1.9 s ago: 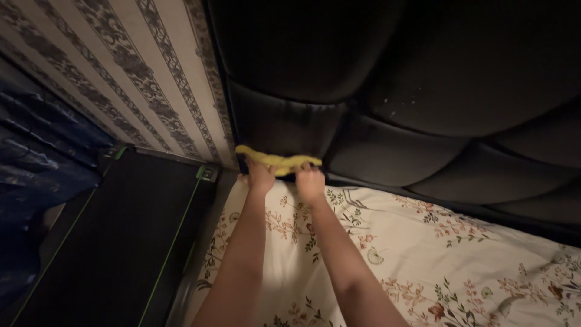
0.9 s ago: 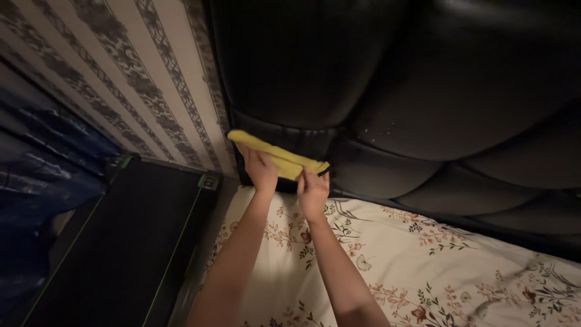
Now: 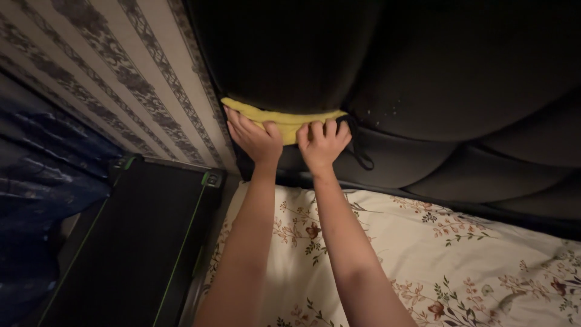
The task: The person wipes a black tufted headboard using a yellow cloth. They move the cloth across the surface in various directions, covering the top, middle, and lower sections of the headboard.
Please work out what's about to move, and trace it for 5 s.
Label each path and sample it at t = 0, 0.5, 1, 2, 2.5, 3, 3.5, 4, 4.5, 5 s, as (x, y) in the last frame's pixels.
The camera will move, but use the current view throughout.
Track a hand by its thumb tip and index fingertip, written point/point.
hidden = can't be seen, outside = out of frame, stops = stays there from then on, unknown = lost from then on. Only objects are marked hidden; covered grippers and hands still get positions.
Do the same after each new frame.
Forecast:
yellow cloth: (284, 122) (274, 121) (300, 125) (439, 72) (392, 132) (465, 52) (539, 16) (422, 122) (379, 136) (514, 12)
left hand: (265, 126)/(241, 109) (253, 116)/(223, 109) (283, 121)/(274, 114) (419, 82)/(400, 44) (375, 138)/(354, 111) (441, 58)/(422, 10) (536, 32)/outside (404, 135)/(395, 102) (371, 143)/(348, 123) outside
right hand: (307, 122)/(315, 129) (285, 134)/(292, 131) (326, 137)/(323, 126) (431, 83)/(459, 53) (392, 140)/(406, 124) (467, 66)/(520, 20) (537, 34)/outside (417, 141)/(436, 118) (370, 169)/(378, 156) (519, 24)/outside

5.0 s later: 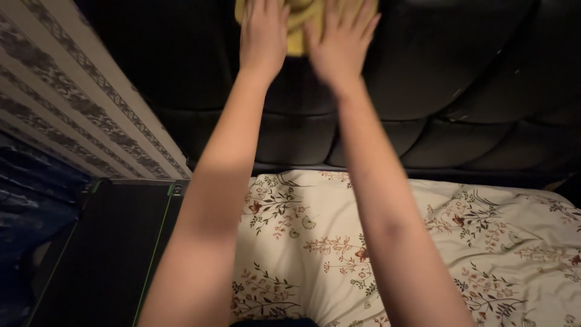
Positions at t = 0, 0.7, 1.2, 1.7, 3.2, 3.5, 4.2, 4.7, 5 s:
yellow cloth: (302, 16) (286, 119) (291, 121) (292, 130) (291, 128) (292, 141) (287, 158) (286, 151) (285, 124)
left hand: (285, 7)/outside (271, 126)/(264, 116) (289, 122)/(247, 109) (284, 132)/(249, 122) (263, 122)/(247, 130) (270, 147)/(264, 149) (251, 139)/(257, 149) (260, 135)/(257, 145) (246, 106)/(254, 114)
right hand: (308, 23)/outside (290, 129)/(305, 117) (296, 121)/(329, 114) (296, 134)/(323, 123) (323, 110)/(336, 123) (324, 128)/(336, 135) (323, 149)/(308, 140) (322, 143)/(307, 134) (335, 120)/(315, 115)

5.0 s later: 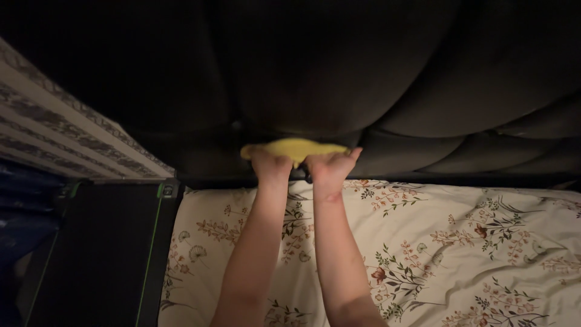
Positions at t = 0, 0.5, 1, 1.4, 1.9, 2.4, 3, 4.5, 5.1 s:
yellow cloth: (296, 150) (302, 143) (306, 146) (338, 93) (371, 30) (448, 9) (548, 14) outside outside
left hand: (246, 134)/(256, 135) (253, 137)/(245, 152) (268, 142)/(264, 146) (277, 99)/(271, 104) (338, 66)/(314, 2) (440, 6)/outside (561, 9)/outside outside (557, 19)/outside
right hand: (360, 146)/(332, 133) (354, 139)/(329, 130) (341, 144)/(333, 137) (424, 78)/(426, 76) outside outside outside outside (550, 24)/outside

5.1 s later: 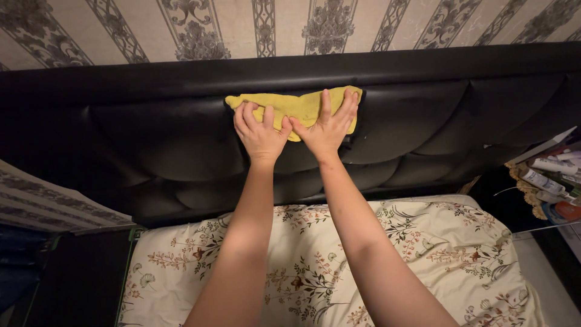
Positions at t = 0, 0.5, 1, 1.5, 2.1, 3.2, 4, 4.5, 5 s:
yellow cloth: (296, 110) (296, 134) (291, 152) (289, 161) (289, 169) (291, 187) (288, 217) (299, 203) (299, 178)
left hand: (285, 116)/(269, 109) (279, 148)/(270, 144) (282, 158)/(267, 150) (276, 166)/(252, 157) (273, 169)/(267, 164) (281, 191)/(263, 185) (281, 203)/(262, 184) (285, 188)/(289, 195) (271, 175)/(270, 176)
right hand: (287, 117)/(326, 87) (291, 144)/(324, 118) (295, 145)/(324, 128) (284, 158)/(327, 146) (287, 169)/(320, 161) (287, 188)/(319, 181) (292, 205)/(293, 202) (307, 191)/(312, 192) (300, 178)/(313, 179)

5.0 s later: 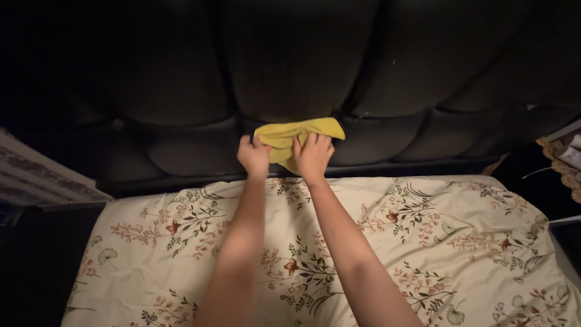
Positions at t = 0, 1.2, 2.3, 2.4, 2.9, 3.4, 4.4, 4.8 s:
yellow cloth: (291, 140) (293, 155) (298, 164) (298, 166) (298, 175) (305, 172) (330, 122) (348, 83)
left hand: (257, 136)/(257, 139) (286, 164)/(273, 155) (293, 166)/(269, 159) (293, 167)/(270, 160) (294, 177)/(272, 171) (307, 176)/(288, 173) (339, 120)/(315, 114) (362, 86)/(336, 68)
right hand: (293, 139)/(309, 141) (301, 151)/(313, 143) (317, 152)/(328, 156) (318, 154)/(326, 159) (308, 165)/(304, 165) (313, 167)/(316, 166) (346, 103)/(355, 98) (365, 68)/(379, 65)

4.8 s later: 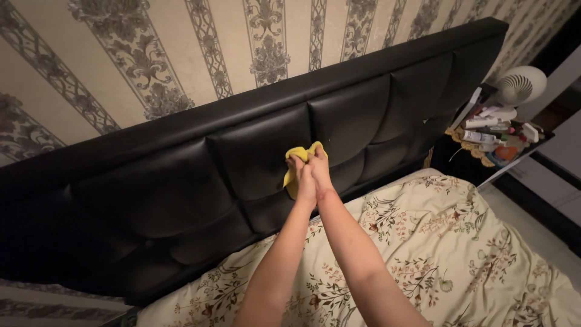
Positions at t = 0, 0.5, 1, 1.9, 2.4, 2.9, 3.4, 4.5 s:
yellow cloth: (301, 158) (307, 143) (351, 105) (351, 104) (350, 103) (354, 116) (355, 131) (344, 154)
left hand: (311, 162)/(291, 152) (319, 145)/(299, 127) (352, 108)/(332, 89) (355, 99)/(335, 87) (355, 99)/(335, 89) (358, 115)/(339, 104) (354, 133)/(338, 125) (338, 159)/(327, 155)
right hand: (308, 146)/(315, 139) (320, 130)/(325, 121) (370, 93)/(372, 77) (356, 93)/(364, 74) (354, 93)/(368, 75) (353, 106)/(375, 86) (352, 128)/(375, 106) (339, 157)/(364, 138)

